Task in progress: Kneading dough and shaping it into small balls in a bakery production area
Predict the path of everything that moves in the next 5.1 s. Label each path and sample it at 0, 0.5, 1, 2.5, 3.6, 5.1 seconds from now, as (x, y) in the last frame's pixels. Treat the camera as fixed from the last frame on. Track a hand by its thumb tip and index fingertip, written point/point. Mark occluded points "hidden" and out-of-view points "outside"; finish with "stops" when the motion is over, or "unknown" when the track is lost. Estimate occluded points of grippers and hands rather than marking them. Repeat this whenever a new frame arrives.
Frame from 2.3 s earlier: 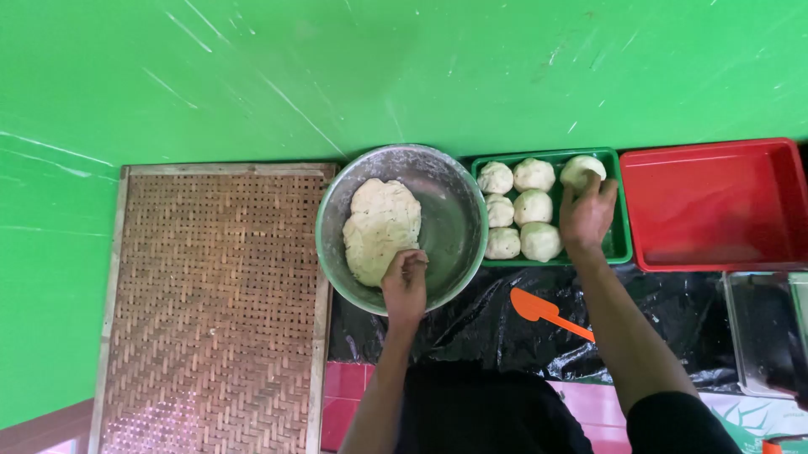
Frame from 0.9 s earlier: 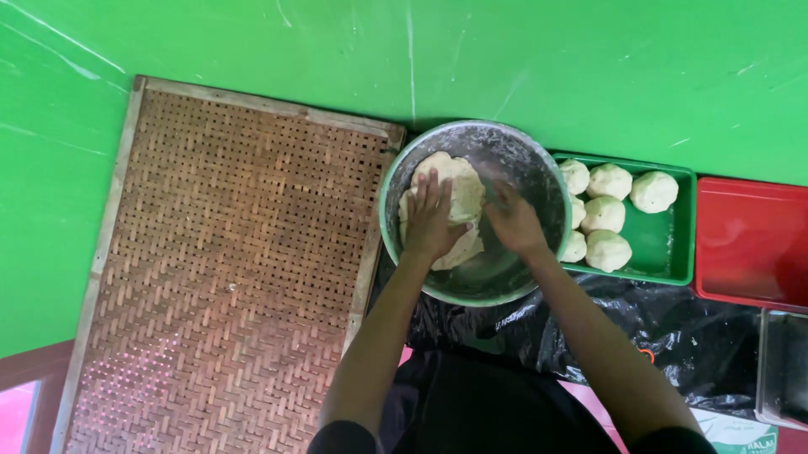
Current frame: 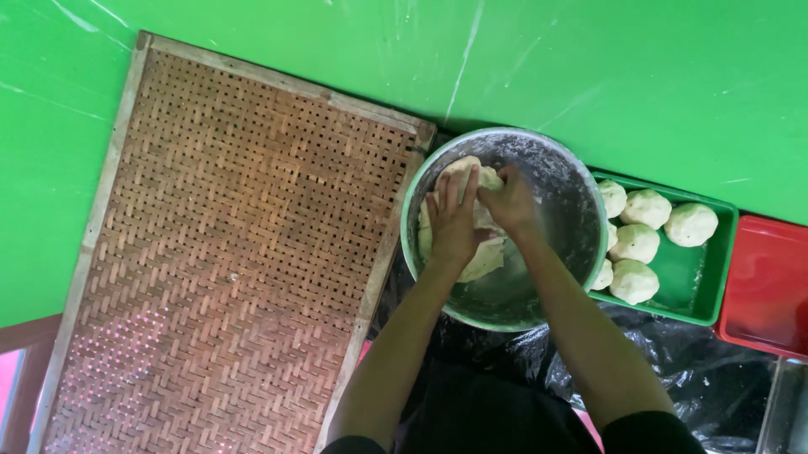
hand-sized dough portion: (492, 184) (489, 189) (498, 221) (504, 213) (511, 229) (553, 227)
left hand: (494, 237)/(475, 167) (494, 236)/(474, 171) (492, 229)/(473, 168) (493, 236)/(484, 177) (492, 223)/(491, 179) (499, 236)/(493, 181)
right hand: (478, 191)/(498, 181) (474, 194)/(482, 176) (496, 231)/(494, 209) (489, 219)/(499, 217) (492, 210)/(521, 213) (553, 217)/(547, 196)

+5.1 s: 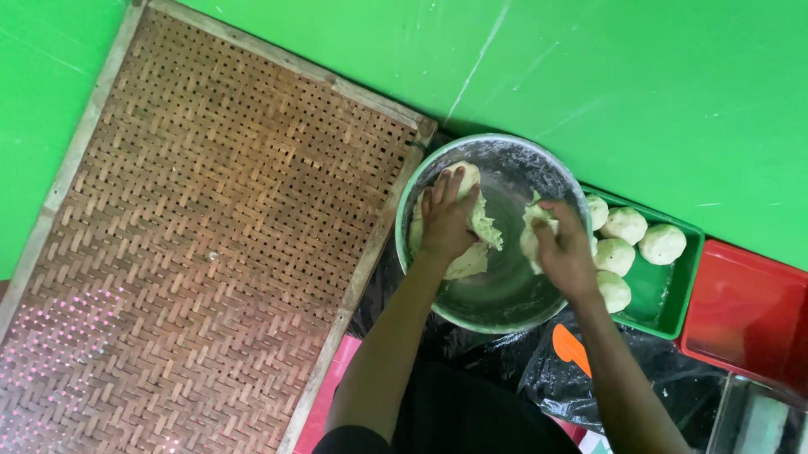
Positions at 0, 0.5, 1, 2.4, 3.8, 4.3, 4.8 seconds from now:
hand-sized dough portion: (537, 235) (490, 222) (486, 220) (485, 223) (514, 251) (497, 229) (502, 266)
left hand: (477, 241)/(476, 187) (478, 236)/(476, 193) (471, 226)/(474, 181) (477, 228)/(479, 190) (479, 232)/(478, 186) (477, 224)/(480, 186) (474, 220)/(481, 185)
right hand: (538, 226)/(532, 206) (472, 227)/(496, 194) (473, 219)/(485, 208) (477, 229)/(473, 205) (519, 233)/(525, 219) (486, 226)/(486, 208) (494, 231)/(492, 228)

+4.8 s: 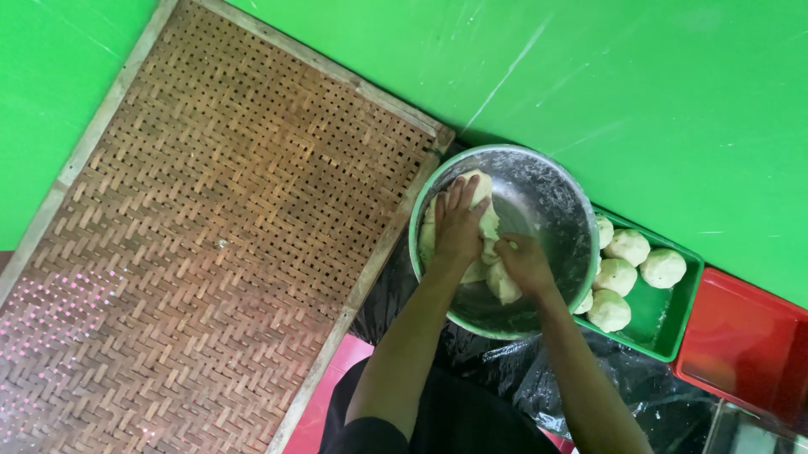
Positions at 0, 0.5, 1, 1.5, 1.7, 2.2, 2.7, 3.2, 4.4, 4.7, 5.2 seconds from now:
hand-sized dough portion: (504, 280) (528, 295) (575, 283) (552, 264) (543, 272) (531, 275) (539, 282) (534, 294) (526, 284) (548, 291) (543, 292)
left hand: (478, 234)/(486, 201) (485, 239)/(488, 201) (502, 228)/(500, 195) (560, 268)/(574, 226) (561, 262)/(562, 227) (516, 236)/(516, 244) (515, 247)/(532, 231) (520, 256)/(558, 232) (499, 226)/(516, 244) (527, 266)/(545, 259) (544, 256)/(576, 234)
right hand: (498, 246)/(495, 243) (538, 267)/(530, 260) (599, 263)/(595, 248) (592, 275)/(578, 237) (600, 279)/(564, 217) (636, 272)/(575, 186) (531, 317)/(542, 253) (577, 236)/(545, 272) (514, 316)/(538, 263) (557, 272)/(547, 266) (598, 242)/(562, 261)

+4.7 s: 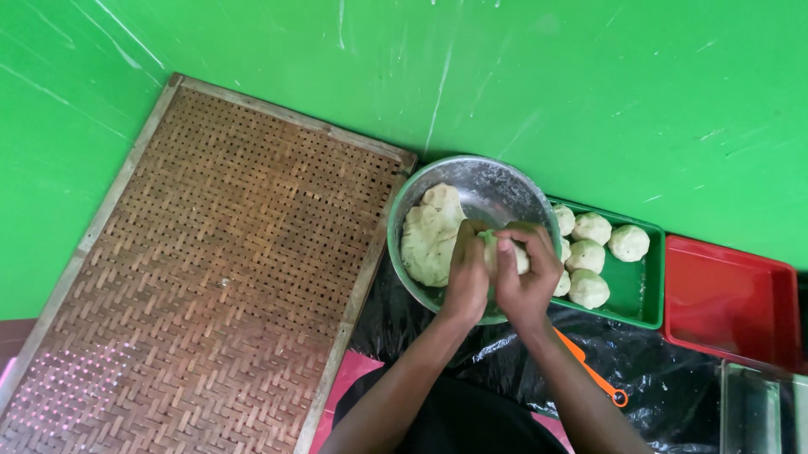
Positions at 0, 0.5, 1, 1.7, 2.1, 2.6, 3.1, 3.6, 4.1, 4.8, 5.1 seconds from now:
hand-sized dough portion: (502, 257) (501, 262) (489, 270) (495, 257) (491, 243) (488, 241) (488, 245) (474, 245) (485, 255) (477, 263) (469, 257)
left hand: (484, 243)/(497, 235) (490, 227)/(514, 207) (484, 237)/(497, 241) (465, 225)/(488, 229) (498, 238)/(477, 213) (491, 240)/(483, 214) (478, 224)/(485, 219) (490, 237)/(477, 222) (489, 237)/(475, 213) (467, 227)/(471, 244) (451, 226)/(464, 237)
right hand: (500, 236)/(495, 235) (537, 213)/(514, 236) (551, 219)/(515, 209) (480, 266)/(486, 231) (508, 208)/(504, 238) (515, 224)/(495, 209) (476, 257)/(485, 216) (507, 245)/(493, 202) (493, 234)/(477, 219) (534, 228)/(493, 197) (465, 277)/(464, 230)

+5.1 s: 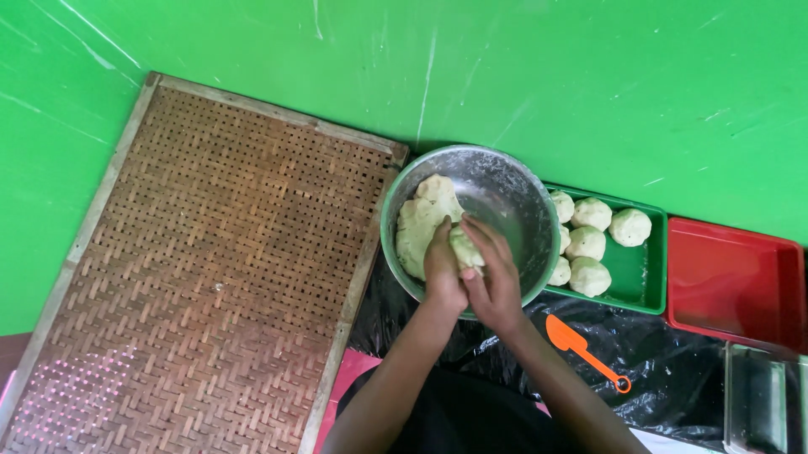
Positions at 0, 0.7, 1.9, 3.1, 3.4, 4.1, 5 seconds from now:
hand-sized dough portion: (467, 250) (490, 260) (482, 254) (490, 260) (488, 263) (489, 270) (484, 258)
left hand: (448, 217)/(463, 228) (494, 234)/(500, 215) (470, 226)/(479, 238) (469, 234)/(481, 235) (473, 236)/(485, 234) (483, 244)/(490, 256) (497, 248)/(487, 212)
right hand: (462, 272)/(461, 222) (520, 215)/(495, 243) (511, 249)/(484, 236) (523, 233)/(492, 227) (498, 277)/(483, 246) (485, 244)/(483, 256) (496, 229)/(484, 231)

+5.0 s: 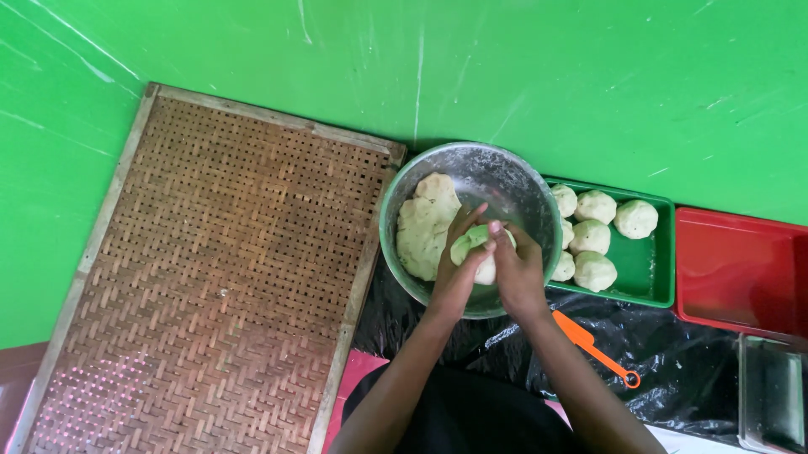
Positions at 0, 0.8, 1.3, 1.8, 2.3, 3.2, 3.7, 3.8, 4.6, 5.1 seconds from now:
left hand: (494, 242)/(484, 205) (491, 247)/(476, 212) (485, 241)/(481, 210) (483, 235)/(487, 236) (476, 224)/(479, 225) (461, 230)/(473, 247) (476, 238)/(484, 225) (471, 232)/(482, 222) (489, 235)/(477, 215) (455, 224)/(477, 218)
right hand: (493, 222)/(481, 224) (525, 226)/(501, 227) (517, 226)/(498, 222) (517, 233)/(497, 239) (495, 230)/(483, 223) (491, 235)/(475, 265) (504, 216)/(479, 209) (504, 218)/(480, 214) (513, 225)/(496, 217) (509, 235)/(490, 225)

